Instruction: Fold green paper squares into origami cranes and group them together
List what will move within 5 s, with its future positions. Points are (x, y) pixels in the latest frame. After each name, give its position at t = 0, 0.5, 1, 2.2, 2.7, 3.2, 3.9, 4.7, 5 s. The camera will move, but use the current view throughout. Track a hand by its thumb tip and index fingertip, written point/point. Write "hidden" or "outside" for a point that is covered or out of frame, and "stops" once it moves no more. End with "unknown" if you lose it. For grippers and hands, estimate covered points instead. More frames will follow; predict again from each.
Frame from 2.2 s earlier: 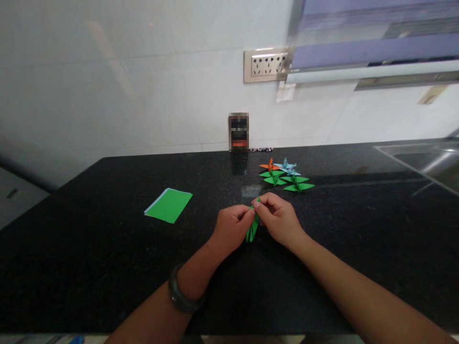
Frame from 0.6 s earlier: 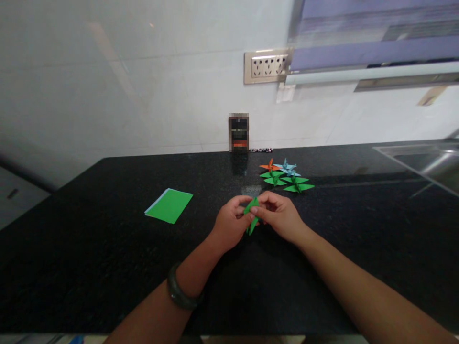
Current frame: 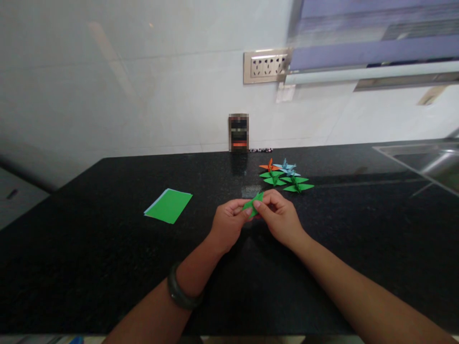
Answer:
partly folded green origami paper: (254, 204) (253, 208) (251, 209) (250, 210) (250, 215) (256, 221) (258, 225) (247, 212) (246, 210)
left hand: (257, 209)/(256, 203) (252, 204)/(254, 205) (251, 205)/(251, 206) (252, 205)/(250, 201) (250, 205)/(248, 199) (256, 211)/(251, 197) (263, 215)/(261, 223) (251, 206)/(249, 215) (248, 204)/(247, 214)
right hand: (255, 202)/(260, 211) (255, 200)/(258, 209) (255, 203)/(260, 194) (254, 206)/(258, 212) (251, 208)/(252, 205) (252, 203)/(257, 209) (254, 203)/(256, 208) (251, 213)/(254, 217) (247, 212)/(251, 208)

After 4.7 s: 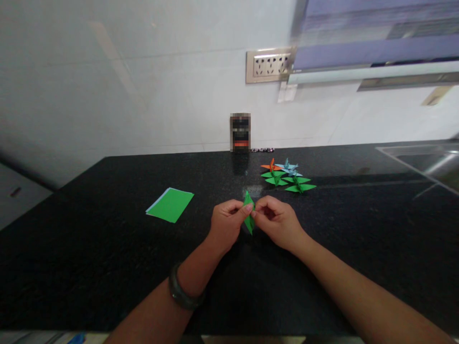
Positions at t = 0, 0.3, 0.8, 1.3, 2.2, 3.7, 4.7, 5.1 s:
partly folded green origami paper: (249, 212) (247, 210) (249, 211) (248, 214) (259, 206) (248, 204) (252, 205) (246, 203)
left hand: (253, 206)/(251, 215) (250, 204)/(249, 214) (250, 204)/(247, 218) (249, 204)/(243, 217) (259, 212)/(257, 225) (254, 206)/(252, 209) (255, 209)/(255, 218) (251, 205)/(251, 212)
right hand: (253, 213)/(256, 217) (249, 211)/(253, 207) (252, 208)/(253, 213) (249, 212)/(254, 218) (258, 201)/(261, 211) (258, 206)/(257, 206) (260, 208)/(262, 217) (256, 210)/(251, 212)

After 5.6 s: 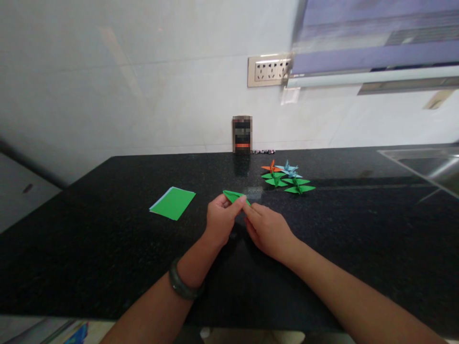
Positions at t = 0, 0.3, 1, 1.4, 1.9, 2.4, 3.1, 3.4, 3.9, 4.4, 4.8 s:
partly folded green origami paper: (237, 199) (245, 205) (246, 208) (248, 209) (247, 200) (248, 200) (250, 203) stops
left hand: (245, 198)/(243, 200) (248, 199)/(247, 204) (245, 197)/(246, 206) (253, 204)/(250, 208) (249, 201)/(247, 201) (251, 203)/(245, 202) (251, 205)/(252, 206) (252, 208)/(254, 215) stops
right hand: (248, 219)/(239, 204) (253, 203)/(253, 207) (254, 206)/(254, 212) (255, 205)/(256, 211) (260, 194)/(261, 197) (254, 204)/(255, 204) (255, 206)/(258, 214) (257, 207)/(259, 214) (254, 204)/(253, 209) (258, 201)/(256, 207) (258, 205)/(258, 210)

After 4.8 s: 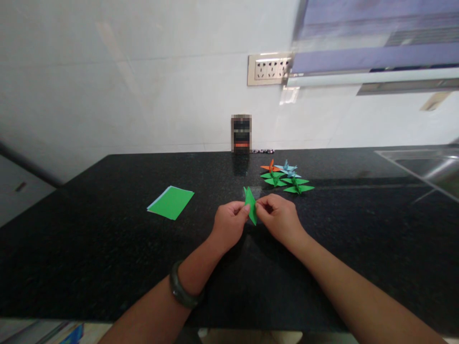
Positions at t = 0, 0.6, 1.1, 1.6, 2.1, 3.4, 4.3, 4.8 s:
partly folded green origami paper: (250, 204) (245, 199) (239, 201) (245, 204) (244, 211) (247, 210) stops
left hand: (251, 206)/(255, 212) (248, 203)/(253, 206) (245, 198)/(244, 205) (250, 202)/(249, 206) (247, 200)/(245, 210) (247, 201)/(251, 208) (251, 206)/(250, 197) (251, 208)/(251, 208)
right hand: (258, 205)/(257, 210) (252, 208)/(247, 209) (248, 217)/(240, 212) (251, 204)/(253, 212) (250, 213)/(253, 220) (259, 206)/(250, 210) (255, 207)/(248, 208) (256, 205)/(252, 202)

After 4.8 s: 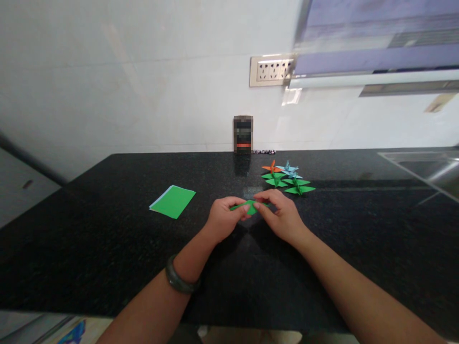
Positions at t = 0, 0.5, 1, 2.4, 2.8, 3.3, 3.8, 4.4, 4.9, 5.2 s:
partly folded green origami paper: (250, 207) (251, 214) (252, 215) (249, 210) (247, 209) (249, 210) (251, 209) (250, 207) (244, 196) (248, 203)
right hand: (256, 205)/(253, 202) (255, 209)/(252, 210) (258, 211)/(253, 213) (252, 213)/(248, 209) (251, 214)/(246, 216) (252, 211)/(251, 214) (255, 211)/(248, 202) (253, 211)/(249, 196) (250, 207)/(254, 204) (252, 205)/(255, 206)

